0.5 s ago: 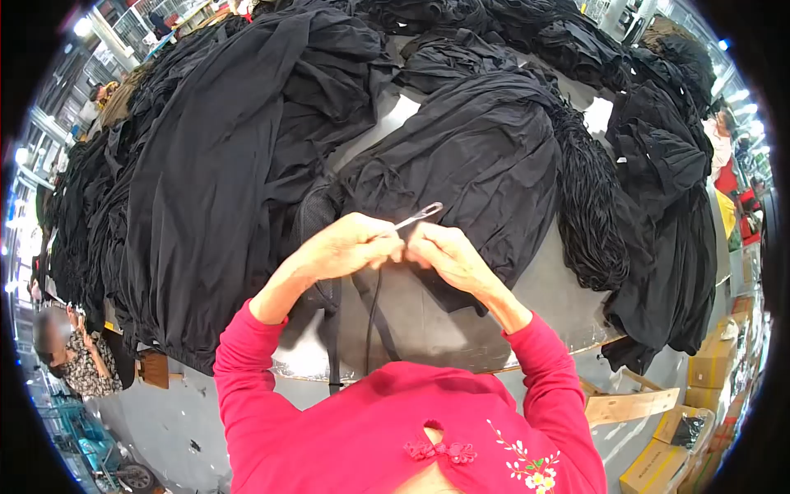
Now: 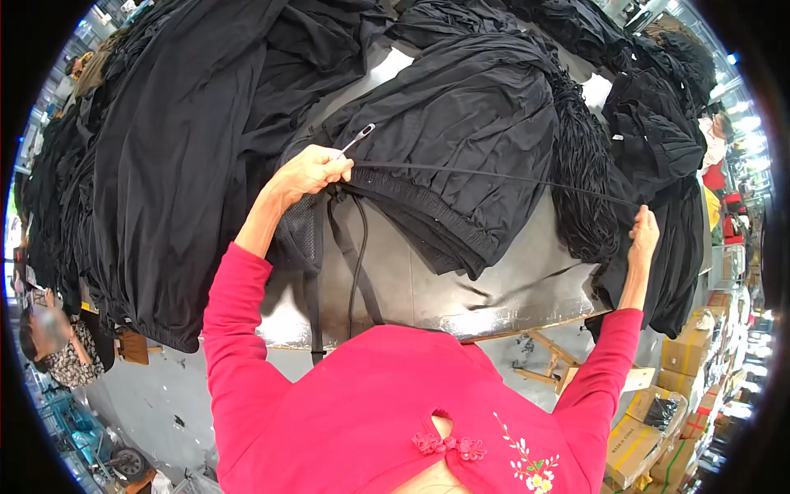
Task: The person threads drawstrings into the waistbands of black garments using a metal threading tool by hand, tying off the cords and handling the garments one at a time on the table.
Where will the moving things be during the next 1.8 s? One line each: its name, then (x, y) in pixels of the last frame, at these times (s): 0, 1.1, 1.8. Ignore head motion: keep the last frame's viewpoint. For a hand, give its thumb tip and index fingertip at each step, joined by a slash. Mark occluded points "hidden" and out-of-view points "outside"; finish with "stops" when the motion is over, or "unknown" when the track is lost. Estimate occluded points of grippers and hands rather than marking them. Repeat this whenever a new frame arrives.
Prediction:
metal threading tool: (338, 153) (402, 193) (442, 223)
black drawstring: (475, 173) (488, 138) (502, 139)
left hand: (354, 160)/(345, 177) (420, 159)/(428, 174) (454, 218)/(439, 253)
right hand: (645, 205)/(638, 220) (418, 195)/(415, 185) (480, 206)/(471, 204)

